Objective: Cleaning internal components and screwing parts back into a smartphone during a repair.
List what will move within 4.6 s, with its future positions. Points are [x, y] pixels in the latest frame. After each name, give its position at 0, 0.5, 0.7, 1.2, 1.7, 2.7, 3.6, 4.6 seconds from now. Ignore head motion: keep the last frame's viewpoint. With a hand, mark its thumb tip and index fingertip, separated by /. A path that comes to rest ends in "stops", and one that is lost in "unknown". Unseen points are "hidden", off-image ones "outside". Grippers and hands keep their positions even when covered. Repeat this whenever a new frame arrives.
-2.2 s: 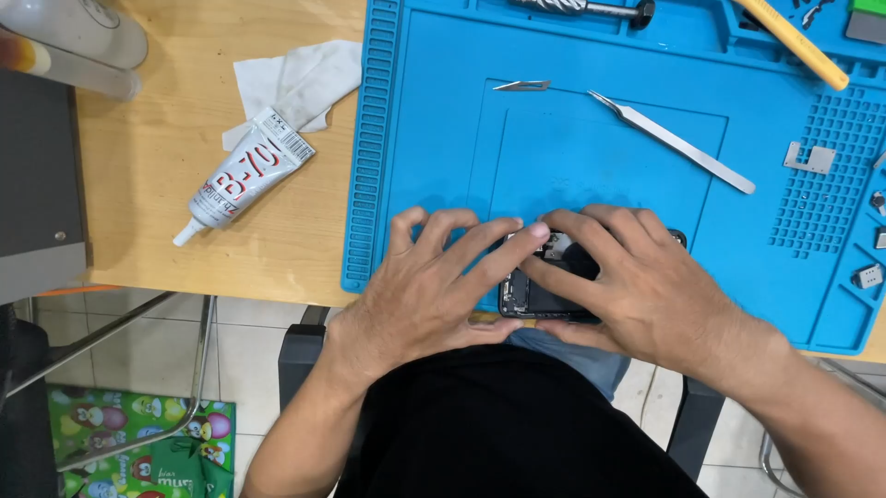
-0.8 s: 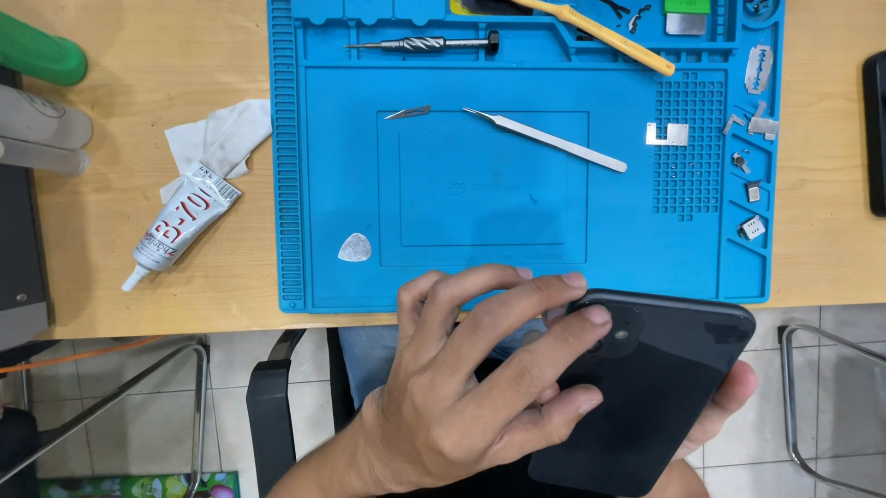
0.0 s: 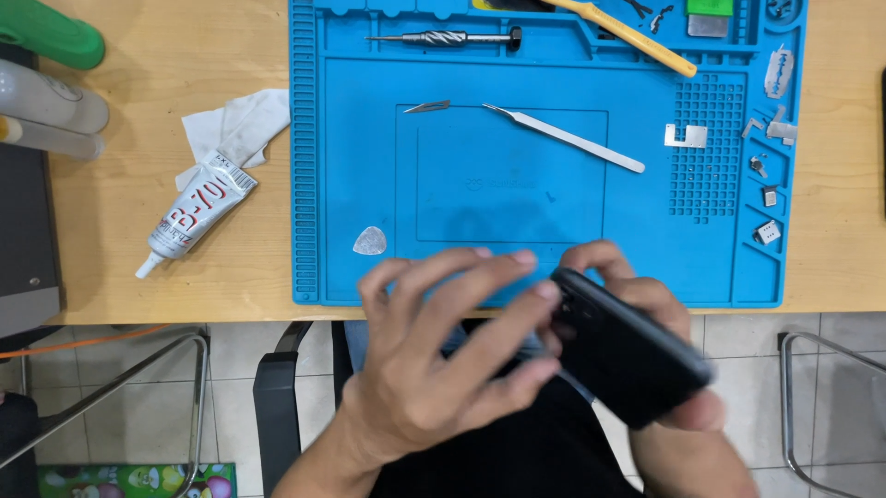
opened black smartphone: [630, 349] [544, 251] [538, 247] [541, 235] [541, 235] [541, 235] [545, 228] [550, 234]
silver tweezers: [566, 137] [566, 137] [566, 137] [566, 137] [559, 125] [603, 263] [596, 239] [599, 233]
left hand: [554, 355]/[552, 295] [441, 282]/[423, 242] [456, 267]/[447, 235] [470, 244]/[472, 230] [471, 249]/[474, 231] [455, 238]/[473, 232] [455, 228]/[476, 228] [470, 228]/[481, 226]
right hand: [719, 419]/[596, 308] [492, 303]/[487, 243] [489, 302]/[486, 240] [583, 191]/[582, 149] [571, 158]/[553, 126] [552, 252]/[545, 222] [525, 247]/[517, 238] [526, 245]/[515, 233]

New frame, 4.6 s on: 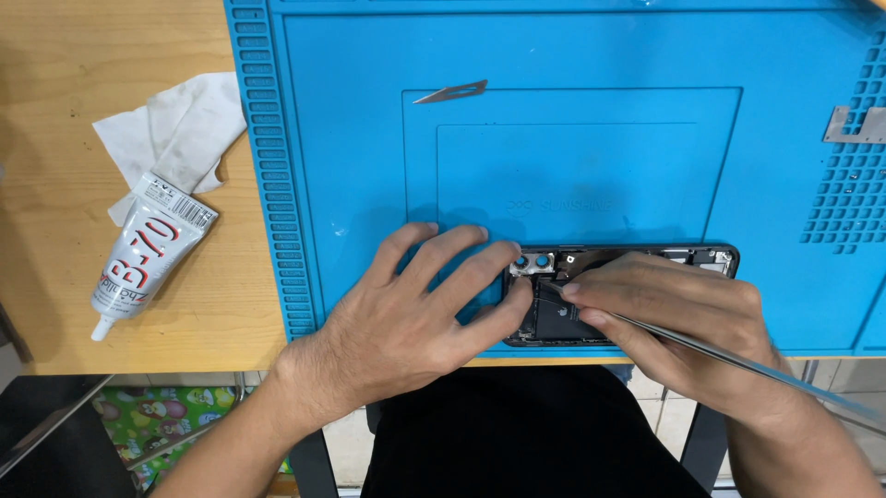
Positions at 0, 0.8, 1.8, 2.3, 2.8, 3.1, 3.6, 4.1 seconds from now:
opened black smartphone: [619, 296] [613, 300] [614, 302] [616, 305] [607, 309] [607, 309] [616, 333] [641, 370]
silver tweezers: [713, 351] [809, 289] [709, 391] [699, 392] [611, 120] [575, 130] stops
left hand: [504, 289]/[520, 287] [471, 290]/[522, 286] [496, 302]/[513, 286] [489, 301]/[514, 289] [480, 324]/[501, 286] [504, 345]/[499, 282] [549, 359]/[569, 291] [571, 390]/[603, 344]
right hand: [584, 316]/[567, 294] [767, 282]/[717, 261] [563, 322]/[553, 300] [561, 323]/[552, 302] [636, 173]/[692, 176] [611, 192]/[687, 174] [545, 375]/[549, 295] [566, 396]/[568, 330]

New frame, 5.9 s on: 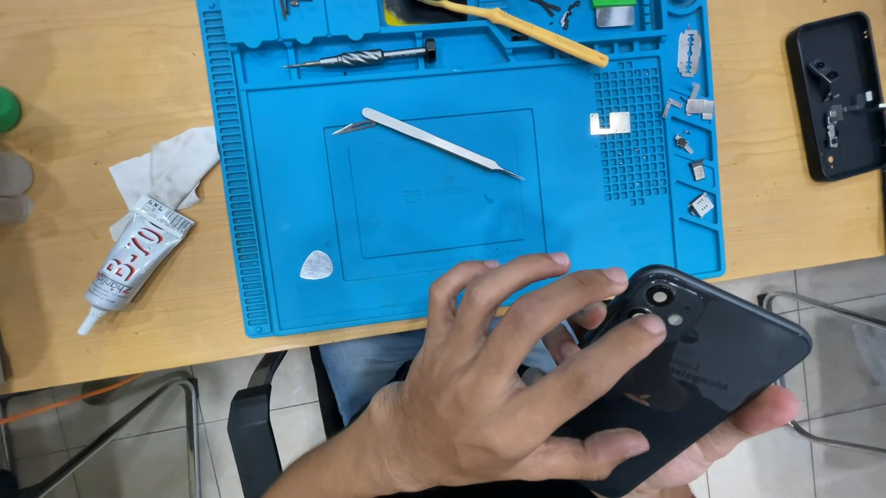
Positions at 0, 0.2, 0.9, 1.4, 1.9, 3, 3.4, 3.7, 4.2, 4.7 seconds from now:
opened black smartphone: [671, 383] [665, 384] [481, 252] [480, 245] [478, 243] [485, 245] [485, 229] [478, 228] stops
left hand: [644, 447]/[649, 328] [599, 436]/[592, 318] [383, 296]/[358, 249] [397, 266]/[382, 227] [389, 267]/[377, 230] [407, 235]/[430, 221] [423, 234]/[435, 222] [408, 233]/[434, 225] stops
right hand: outside outside/[586, 399] [449, 306]/[427, 242] [448, 306]/[433, 242] [447, 304]/[433, 244] [489, 245]/[483, 219] [467, 229]/[465, 218] [456, 227]/[460, 217] stops

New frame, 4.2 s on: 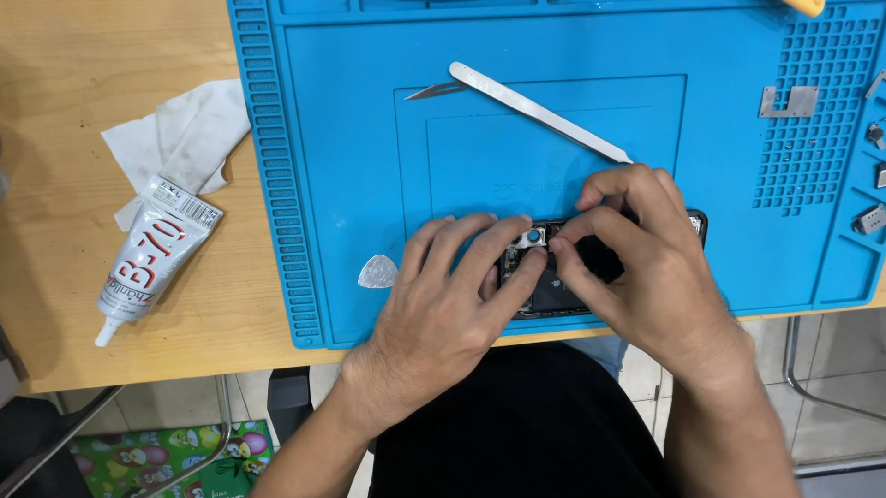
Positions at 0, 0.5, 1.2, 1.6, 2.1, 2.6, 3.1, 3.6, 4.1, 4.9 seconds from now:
left hand: [493, 253]/[538, 249] [502, 252]/[538, 249] [479, 258]/[518, 238] [502, 261]/[528, 245] [529, 250]/[556, 236] [537, 252]/[559, 234] [560, 213]/[541, 216] [558, 219]/[543, 219] [559, 216]/[546, 221] [556, 213]/[545, 227]
right hand: [552, 242]/[565, 239] [551, 240]/[565, 238] [584, 250]/[571, 233] [585, 257]/[571, 237] [602, 246]/[589, 227] [580, 231]/[579, 213] [573, 225]/[576, 216] [577, 228]/[577, 214] [605, 255]/[582, 234] [615, 280]/[612, 248]

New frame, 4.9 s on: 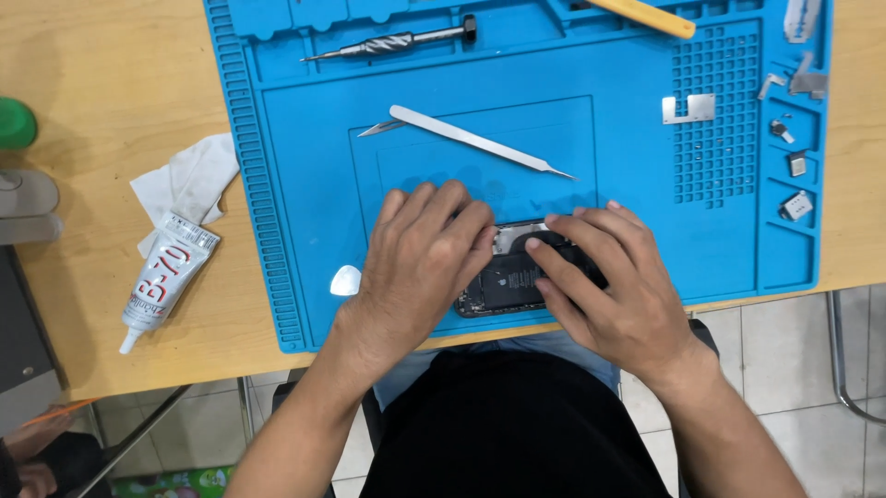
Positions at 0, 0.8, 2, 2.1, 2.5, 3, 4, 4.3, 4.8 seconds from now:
precision screwdriver with spiral metal grip: [392, 43] [392, 43] [392, 43] [392, 43] [388, 43] [369, 46] [824, 113] [843, 164] [649, 357]
left hand: [487, 219]/[476, 230] [473, 234]/[463, 240] [301, 302]/[309, 299] [296, 299]/[302, 296] [303, 298]/[301, 292] [304, 290]/[303, 289] [304, 285]/[297, 285] [343, 337]/[327, 326] [550, 393]/[539, 348]
right hand: [543, 272]/[533, 243] [591, 289]/[603, 250] [695, 313]/[687, 298] [690, 313]/[685, 296] [408, 54]/[398, 23] [431, 65]/[437, 44] [845, 123]/[841, 112] [871, 175]/[859, 163] [691, 381]/[676, 351]

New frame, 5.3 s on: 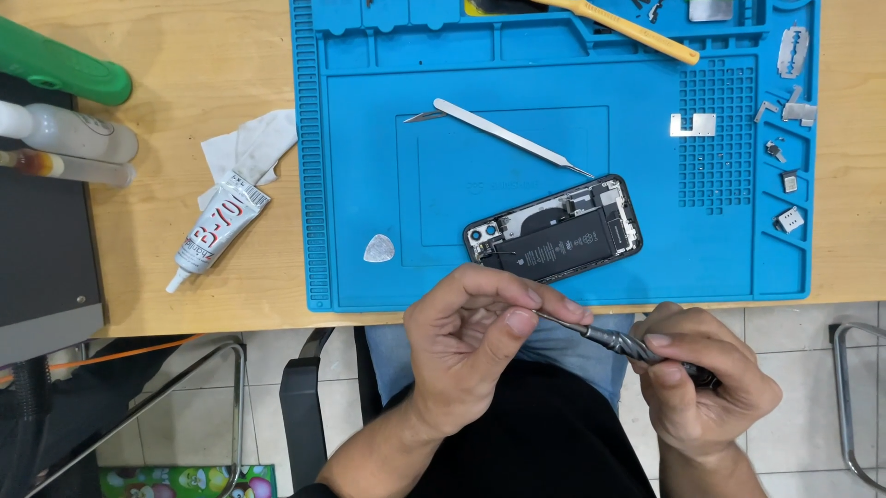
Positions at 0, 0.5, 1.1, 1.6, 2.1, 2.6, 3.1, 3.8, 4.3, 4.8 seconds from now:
precision screwdriver with spiral metal grip: [631, 347] [620, 347] [640, 337] [623, 275] [570, 282] [559, 279] [550, 274] stops
left hand: [530, 315]/[535, 304] [524, 309]/[530, 303] [486, 294]/[473, 236] [515, 294]/[469, 222] [475, 236]/[477, 223] [470, 223]/[479, 229] [478, 229]/[484, 225] [473, 238]/[483, 225] [463, 244]/[482, 227] [456, 245]/[480, 227]
right hand: [662, 362]/[653, 342] [638, 363]/[647, 350] [651, 354]/[660, 341] [638, 297]/[643, 279] [583, 292]/[584, 280] [573, 290]/[568, 281] [566, 288]/[560, 279] [552, 289]/[557, 272] stops

